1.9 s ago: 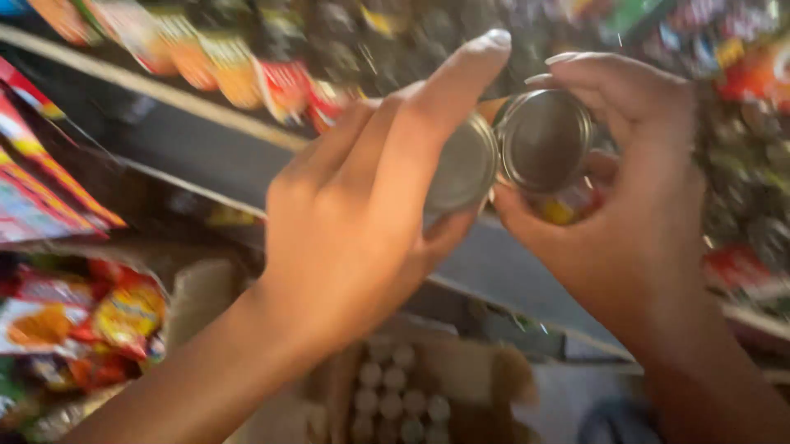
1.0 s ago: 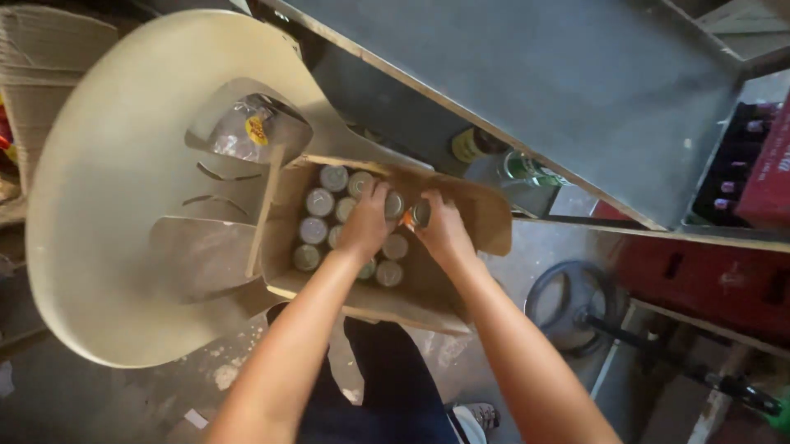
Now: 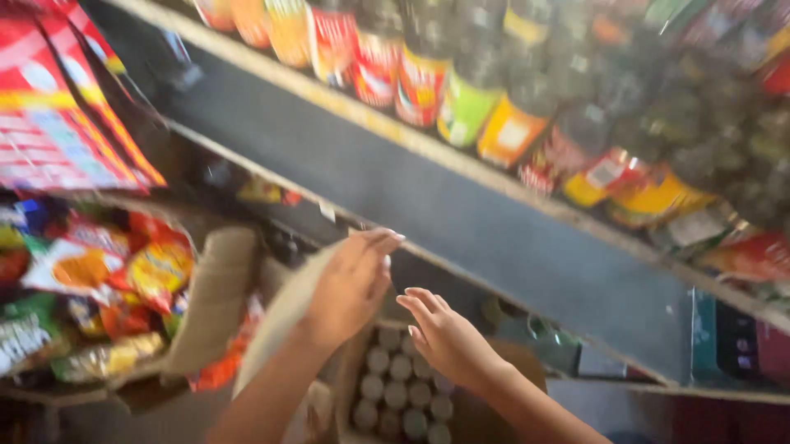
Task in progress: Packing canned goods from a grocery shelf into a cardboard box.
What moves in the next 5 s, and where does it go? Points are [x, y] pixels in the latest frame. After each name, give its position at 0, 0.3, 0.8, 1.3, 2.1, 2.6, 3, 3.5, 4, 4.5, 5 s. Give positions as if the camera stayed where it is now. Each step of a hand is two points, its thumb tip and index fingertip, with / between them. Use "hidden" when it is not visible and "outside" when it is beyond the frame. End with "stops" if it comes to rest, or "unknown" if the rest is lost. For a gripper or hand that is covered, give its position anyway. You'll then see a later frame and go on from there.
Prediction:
green Fresca tuna can: hidden outside outside outside [467, 89] [519, 293] [473, 376] [438, 338] [436, 354] stops
red and yellow can with red end: hidden outside outside outside [564, 79] [576, 299] [502, 384] [482, 361] [470, 354] [462, 359] [454, 363]
left hand: [385, 265]/[396, 238] [300, 128]/[312, 83] outside outside [476, 139]/[480, 4] [523, 327]/[526, 253] [474, 394]/[479, 354] [430, 361]/[455, 335] [432, 369]/[441, 342] [571, 378]/[610, 342] [751, 302]/outside
right hand: [413, 333]/[401, 299] [416, 210]/[405, 164] outside outside [499, 149]/[567, 50] [557, 339]/[572, 252] [495, 392]/[501, 360] [484, 368]/[489, 343] [475, 368]/[473, 344] [582, 382]/[586, 360] outside

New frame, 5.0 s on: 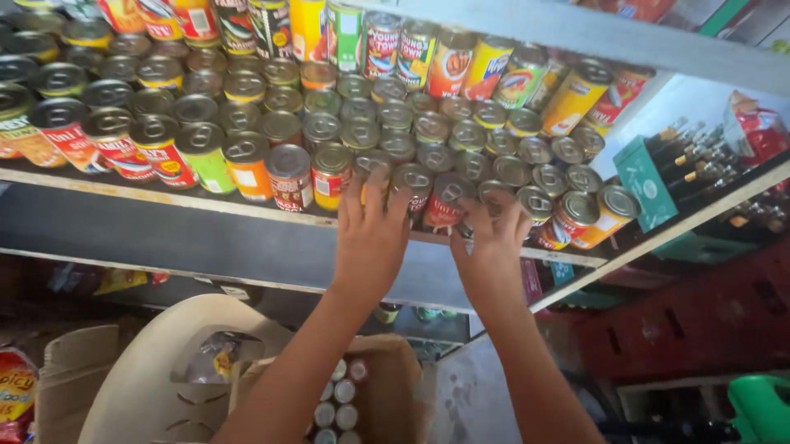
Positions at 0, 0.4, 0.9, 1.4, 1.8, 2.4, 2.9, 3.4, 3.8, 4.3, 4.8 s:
green and white can: [521, 78] [521, 78] [521, 78] [521, 78] [517, 82] [496, 259] [365, 366] [372, 357] [368, 357] [366, 363] [354, 351]
yellow-label can: [574, 99] [574, 99] [574, 99] [580, 98] [587, 99] [538, 266] [390, 356] [387, 340] [388, 339] [392, 345] [370, 336]
left hand: [402, 218]/[402, 185] [412, 217]/[409, 190] [430, 181]/[436, 151] [510, 94]/[527, 62] [517, 86]/[534, 58] [502, 297]/[501, 245] [382, 380]/[363, 356] [386, 372]/[381, 355] [380, 367]/[381, 349] [376, 377]/[379, 358] [369, 366]/[366, 349]
right hand: [455, 233]/[466, 199] [449, 216]/[456, 204] [537, 144]/[560, 109] [570, 115]/[598, 69] [559, 120]/[585, 110] [516, 300]/[533, 243] [393, 372]/[390, 345] [395, 351]/[386, 337] [393, 348]/[390, 337] [390, 347]/[390, 339] [382, 344]/[374, 326]

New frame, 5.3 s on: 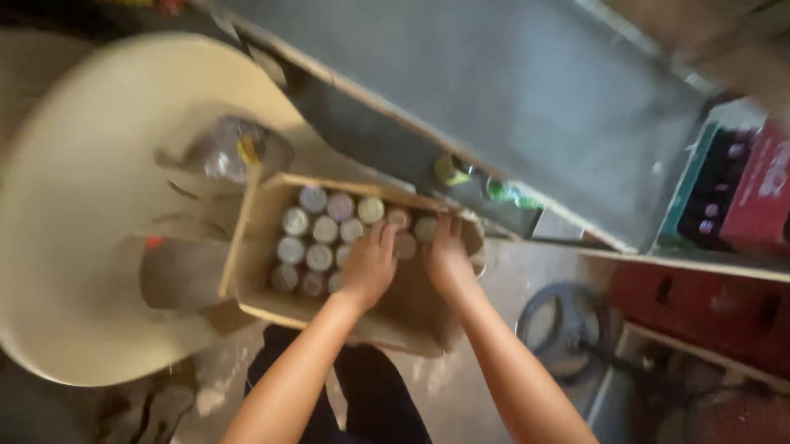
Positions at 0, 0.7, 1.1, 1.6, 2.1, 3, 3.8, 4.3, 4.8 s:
dark-label can with red end: hidden hidden hidden hidden hidden [421, 276] [401, 256] hidden hidden
yellow-orange can: hidden hidden hidden hidden hidden [470, 280] [434, 240] [442, 252] hidden

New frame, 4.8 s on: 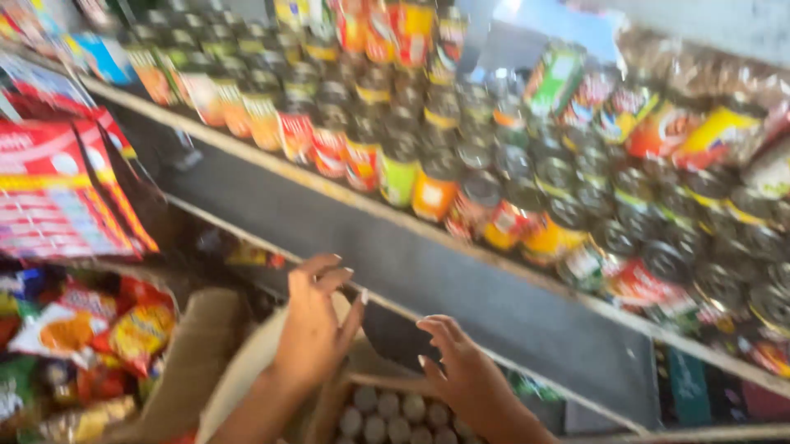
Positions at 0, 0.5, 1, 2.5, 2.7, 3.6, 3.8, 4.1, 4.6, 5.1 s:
red and yellow barcode can: [413, 33] [413, 33] [407, 68] [484, 427] outside outside outside stops
black Family's can: [448, 44] [448, 44] [459, 90] [516, 431] outside outside hidden hidden hidden hidden
green-label can: [553, 78] [553, 78] [553, 78] [553, 78] [553, 78] [553, 78] [553, 78] [553, 78] [553, 78] [552, 102]
red Young's Town can: [590, 99] [590, 99] [590, 99] [590, 99] [590, 99] [590, 99] [590, 99] [590, 99] [590, 99] [606, 116]
left hand: [360, 300]/[343, 269] [371, 84]/[386, 50] [435, 74]/[426, 62] outside/[491, 404] outside/[472, 425] outside [469, 412]/[482, 391] [451, 295]/[470, 271] [535, 116]/[565, 84] [555, 107]/[565, 98]
right hand: [422, 362]/[422, 326] [481, 112]/[482, 64] [460, 101]/[485, 76] outside/[517, 412] outside/[497, 436] outside [474, 435]/[472, 418] [484, 368]/[475, 343] [630, 143]/[651, 107] [605, 141]/[606, 117]

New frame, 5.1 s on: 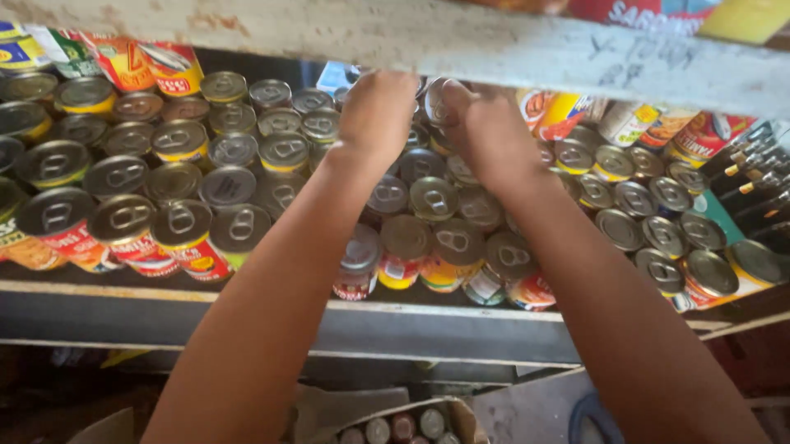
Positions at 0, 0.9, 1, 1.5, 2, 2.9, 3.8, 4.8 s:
green-label can: [393, 92] [454, 426] [435, 441] outside outside hidden hidden hidden
red Young's Town can: [447, 104] [496, 428] [471, 440] outside outside hidden outside outside
lime green can: [237, 232] [237, 232] [237, 232] [237, 232] [237, 232] [237, 232] [290, 222] [283, 241]
dark red can with white lettering: [355, 261] [355, 261] [355, 261] [355, 261] [355, 261] [355, 261] [365, 247] [372, 255]
left hand: [397, 97]/[405, 84] outside/[455, 367] outside/[430, 392] outside outside outside/[278, 431] [254, 251]/[254, 213] [254, 284]/[255, 223]
right hand: [458, 128]/[450, 102] outside/[495, 386] outside/[470, 410] outside/[445, 422] outside/[447, 441] outside/[402, 441] [330, 259]/[335, 232] [320, 250]/[328, 195]

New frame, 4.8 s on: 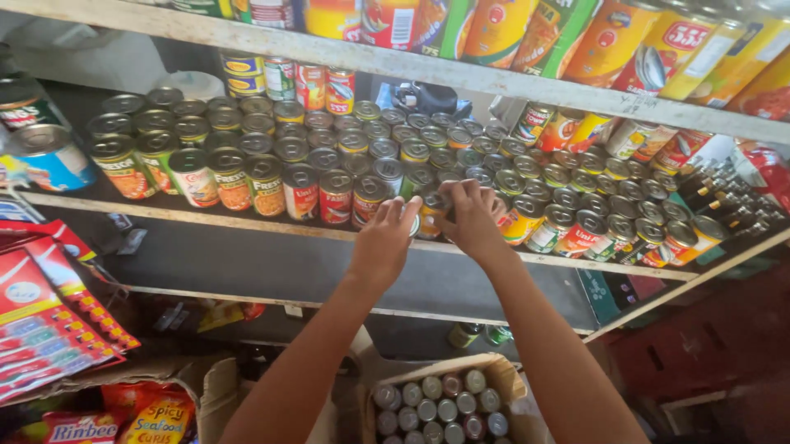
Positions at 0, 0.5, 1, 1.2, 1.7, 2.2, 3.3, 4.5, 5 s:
lime green can: [405, 220] [404, 215] [402, 219] [398, 220] [435, 275] [443, 386] [373, 422] [388, 413] [388, 413]
orange can with white panel: [432, 213] [435, 216] [439, 227] [438, 230] [482, 252] [503, 364] [443, 415] outside outside
dark red can with white lettering: [469, 224] hidden hidden hidden hidden [510, 398] outside outside outside
left hand: [407, 238]/[416, 199] [405, 228]/[413, 197] [401, 230]/[411, 198] [397, 231]/[408, 198] [451, 288]/[445, 251] [467, 392]/[438, 370] [389, 431]/[372, 404] outside/[387, 435] outside/[379, 443]
right hand: [434, 223]/[443, 187] [422, 236]/[441, 188] [432, 250]/[438, 203] [430, 249]/[441, 203] [464, 280]/[486, 226] [490, 382]/[495, 342] [454, 442]/[446, 402] [479, 432]/[494, 434] outside

